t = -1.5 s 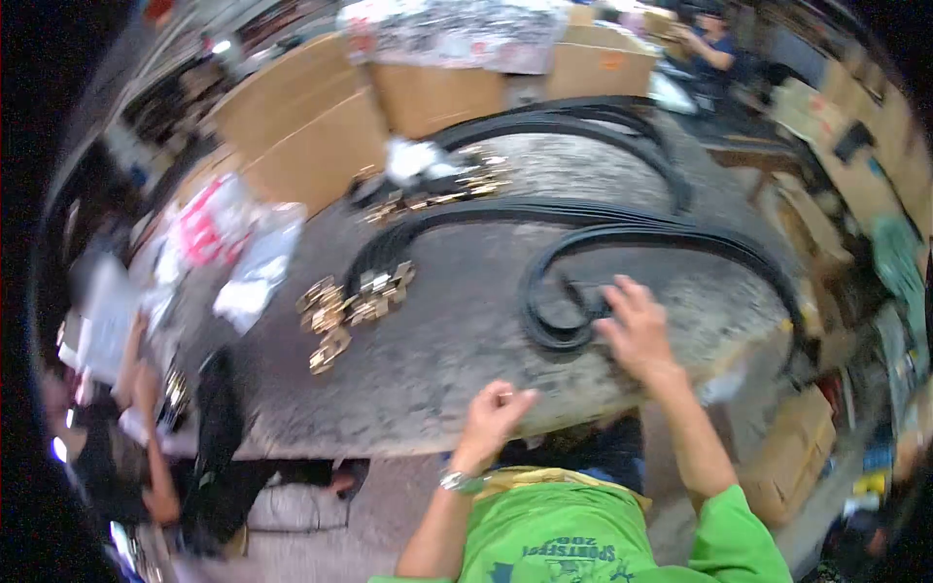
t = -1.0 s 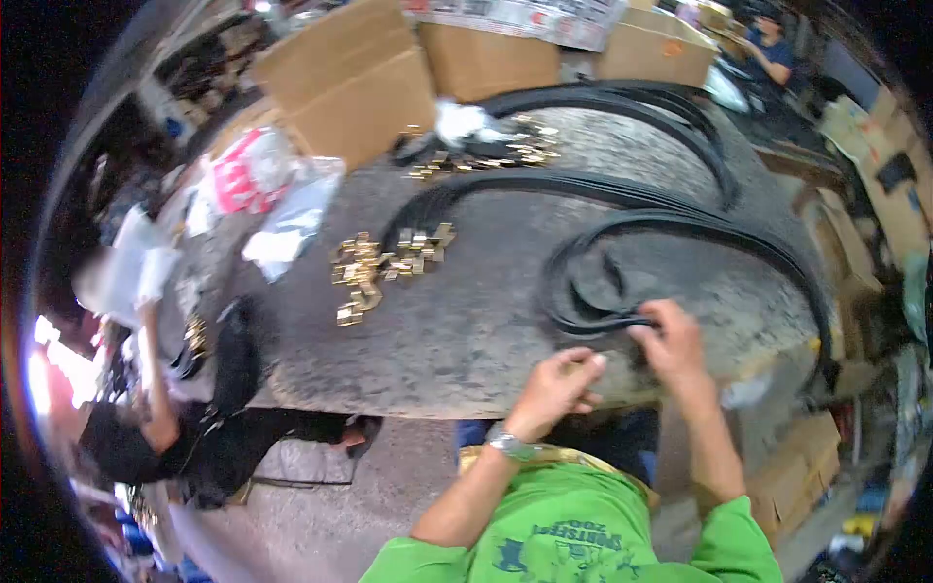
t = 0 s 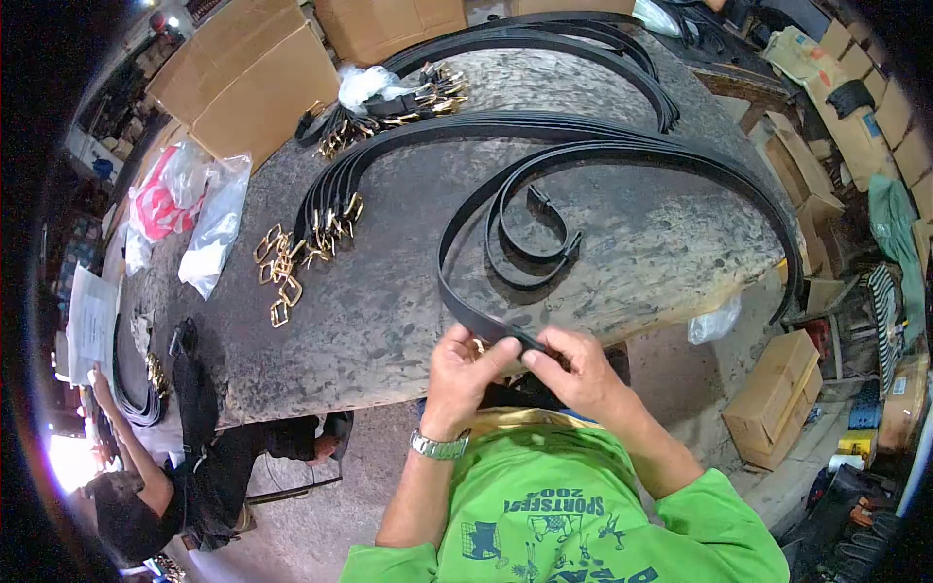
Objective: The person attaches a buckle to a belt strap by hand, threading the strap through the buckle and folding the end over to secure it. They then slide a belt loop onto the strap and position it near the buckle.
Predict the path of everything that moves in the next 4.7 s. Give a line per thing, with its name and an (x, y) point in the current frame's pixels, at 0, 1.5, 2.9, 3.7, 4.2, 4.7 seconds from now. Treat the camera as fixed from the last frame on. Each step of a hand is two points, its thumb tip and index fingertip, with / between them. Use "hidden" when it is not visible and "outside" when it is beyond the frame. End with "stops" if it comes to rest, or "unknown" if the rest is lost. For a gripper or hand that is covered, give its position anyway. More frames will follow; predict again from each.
black leather belt strap: (478, 197) (462, 175) (492, 149) (475, 164) (466, 170) (462, 173)
gold metal buckle: (478, 347) (457, 306) hidden (465, 312) stops
left hand: (511, 334)/(501, 327) (483, 294)/(467, 318) (483, 338)/(477, 315) (487, 295)/(470, 314) stops
right hand: (527, 358)/(530, 354) (505, 340)/(501, 328) (434, 331)/(433, 308) (525, 330)/(521, 315) (521, 321)/(517, 312) (516, 334)/(512, 319)

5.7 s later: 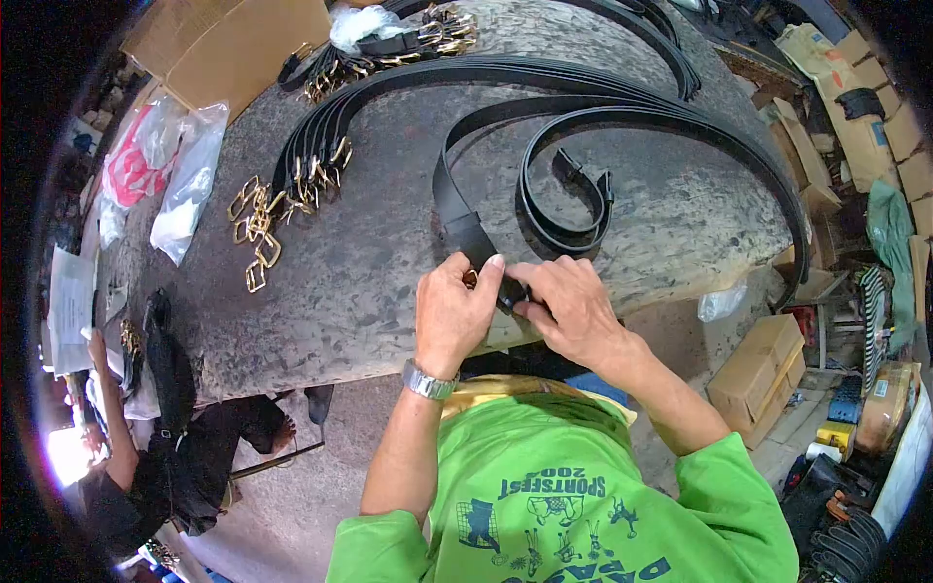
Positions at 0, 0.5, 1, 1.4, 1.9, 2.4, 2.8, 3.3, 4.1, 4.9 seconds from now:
black leather belt strap: (484, 117) (489, 115) (488, 113) (503, 107) (536, 98) (519, 115) (508, 121) (499, 125) (500, 126) (506, 128)
gold metal buckle: (469, 277) hidden hidden hidden hidden (516, 330) (502, 332) (496, 331) (509, 347) (501, 364)
left hand: (494, 257)/(471, 282) (484, 246)/(472, 283) (483, 246)/(475, 283) (481, 261)/(472, 301) (475, 270)/(472, 263) (494, 288)/(515, 271) (487, 288)/(504, 300) (480, 295)/(492, 305) (500, 321)/(499, 322) (498, 335)/(506, 341)
right hand: (526, 303)/(526, 283) (529, 306)/(515, 285) (526, 310)/(506, 284) (503, 336)/(496, 277) (548, 301)/(543, 266) (530, 330)/(529, 311) (523, 329)/(521, 318) (529, 331)/(526, 325) (537, 337)/(533, 334) (542, 356)/(534, 346)

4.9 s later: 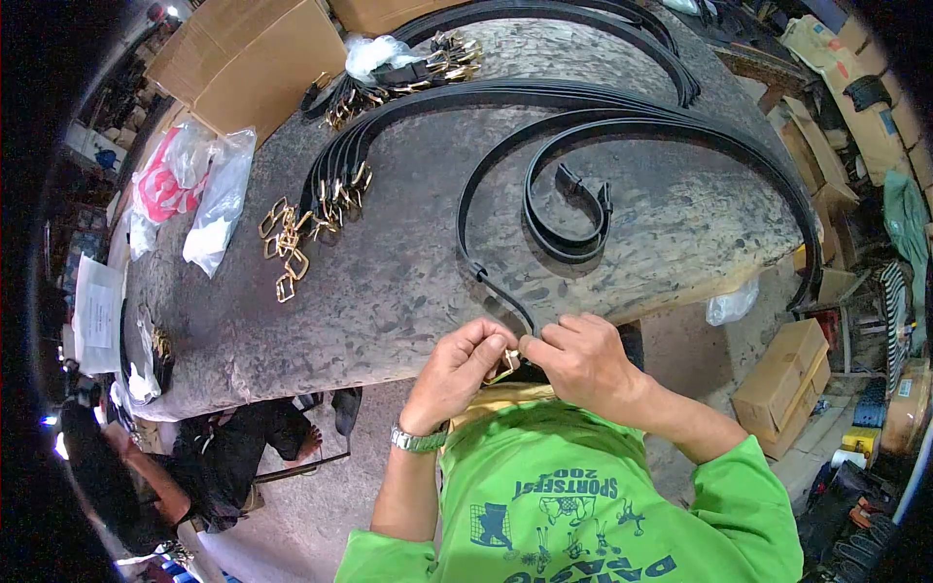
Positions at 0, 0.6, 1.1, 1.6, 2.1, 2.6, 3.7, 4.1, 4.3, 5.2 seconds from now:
black leather belt strap: (501, 149) (488, 146) (465, 145) (473, 159) (495, 171) (498, 160) (524, 158) (524, 147) stops
gold metal buckle: (504, 364) (491, 353) (502, 343) (514, 333) (539, 340) (537, 344) hidden hidden hidden hidden
left hand: (501, 337)/(510, 344) (483, 344)/(485, 334) (490, 342)/(489, 329) (486, 343)/(469, 299) (495, 334)/(509, 314) (518, 330)/(509, 315) (516, 300)/(522, 308) (515, 301)/(517, 283) (514, 298)/(521, 280) (528, 307)/(538, 299)
right hand: (544, 358)/(535, 347) (538, 339)/(522, 311) (516, 354)/(505, 323) (519, 342)/(526, 299) (543, 334)/(543, 321) (542, 348)/(544, 340) (560, 341)/(569, 330) (562, 346)/(558, 322) (564, 347)/(558, 323) (557, 344)/(561, 331)

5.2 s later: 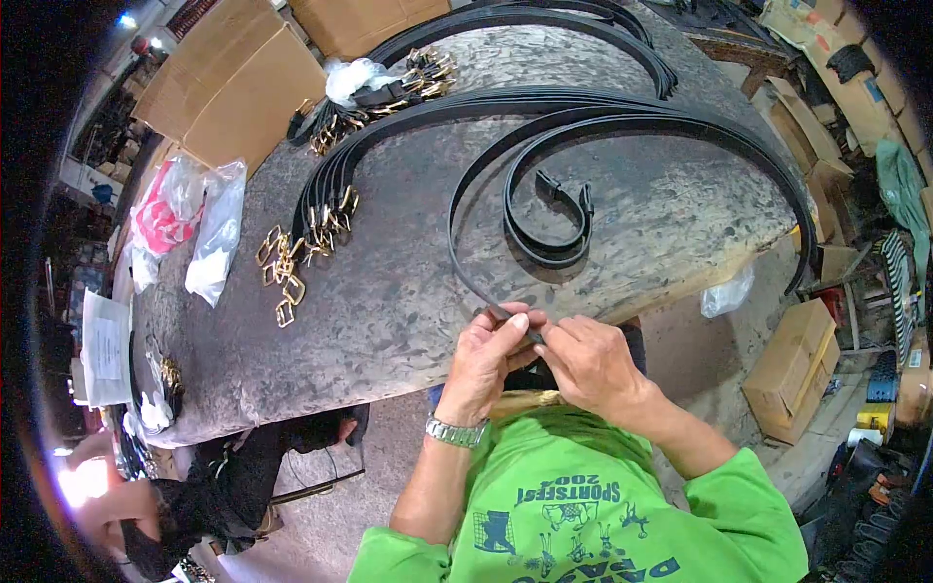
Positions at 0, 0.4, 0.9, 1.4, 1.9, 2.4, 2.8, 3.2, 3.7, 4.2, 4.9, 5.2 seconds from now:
black leather belt strap: (484, 160) (485, 176) (483, 178) (455, 134) (455, 117) stops
black leather belt strap: (554, 133) (554, 133) (554, 133) (554, 133) (554, 133) (540, 130) (517, 153) (490, 169) (484, 167) (486, 162) (491, 155) (493, 155)
gold metal buckle: hidden hidden hidden (433, 292) (370, 204) stops
left hand: (513, 315)/(524, 307) (510, 309)/(530, 310) (512, 323)/(528, 310) (412, 246)/(429, 272) (476, 274)/(474, 260) (530, 336)/(531, 314) (499, 304)/(493, 297) (485, 286)/(487, 298) (484, 277)/(485, 301) (490, 279)/(486, 305) stops
right hand: (545, 350)/(547, 336) (552, 343)/(549, 313) (536, 341)/(529, 319) (517, 381)/(511, 356) (615, 296)/(610, 249) (584, 287)/(589, 271) (538, 341)/(533, 333) (530, 339)/(525, 314) (516, 336)/(505, 329) (518, 337)/(513, 329) (524, 337)/(513, 329) (527, 336)/(516, 326)

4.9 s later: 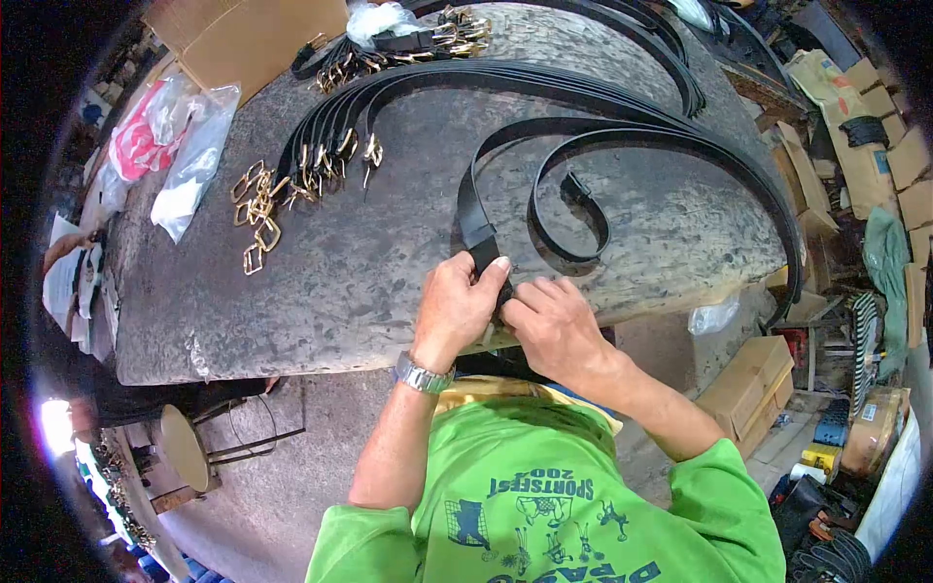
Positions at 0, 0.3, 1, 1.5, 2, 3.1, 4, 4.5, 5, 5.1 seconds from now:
black leather belt strap: (520, 128) (523, 130) (528, 129) (530, 127) (537, 123) (578, 136) (522, 132) (505, 135) (494, 134) (495, 133)
gold metal buckle: hidden hidden hidden hidden hidden hidden (228, 265) (270, 288) (329, 316) (399, 334)
left hand: (503, 263)/(485, 279) (501, 263)/(484, 282) (504, 263)/(485, 280) (503, 263)/(484, 281) (503, 263)/(483, 280) (518, 252)/(520, 277) (492, 250)/(502, 281) (263, 252)/(244, 231) (337, 291)/(344, 285) (410, 309)/(422, 285)
right hand: (521, 325)/(513, 315) (525, 324)/(518, 313) (532, 324)/(531, 312) (530, 310)/(531, 306) (537, 287)/(540, 286) (528, 324)/(549, 279) (505, 342)/(512, 281) (512, 292)/(513, 263) (498, 321)/(478, 305) (487, 332)/(473, 320)

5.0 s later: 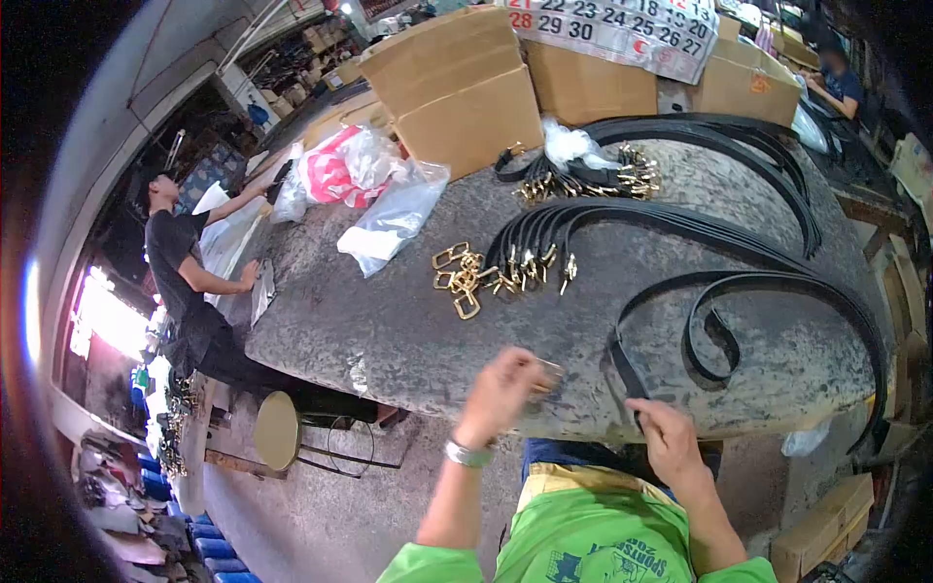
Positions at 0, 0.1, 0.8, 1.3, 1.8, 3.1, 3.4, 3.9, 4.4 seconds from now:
black leather belt strap: (674, 283) (675, 282) (684, 292) (688, 290) (677, 283) (704, 276) (689, 284) (656, 289) (658, 289)
gold metal buckle: (544, 379) (598, 399) (650, 423) (657, 421) (626, 456) (655, 404) hidden hidden hidden
left hand: (535, 366)/(538, 363) (589, 392)/(600, 377) (630, 404)/(635, 402) (635, 407)/(643, 401) (638, 433)/(639, 440) (632, 407)/(631, 403) (629, 425)/(639, 416) (635, 422)/(640, 410) (634, 419)/(635, 407)
right hand: (646, 414)/(635, 400) (636, 420)/(627, 411) (644, 435)/(643, 427) (648, 434)/(651, 428) (662, 428)/(655, 419) (673, 431)/(667, 404) (660, 429)/(658, 394) (660, 412)/(658, 388) (657, 413)/(652, 388)

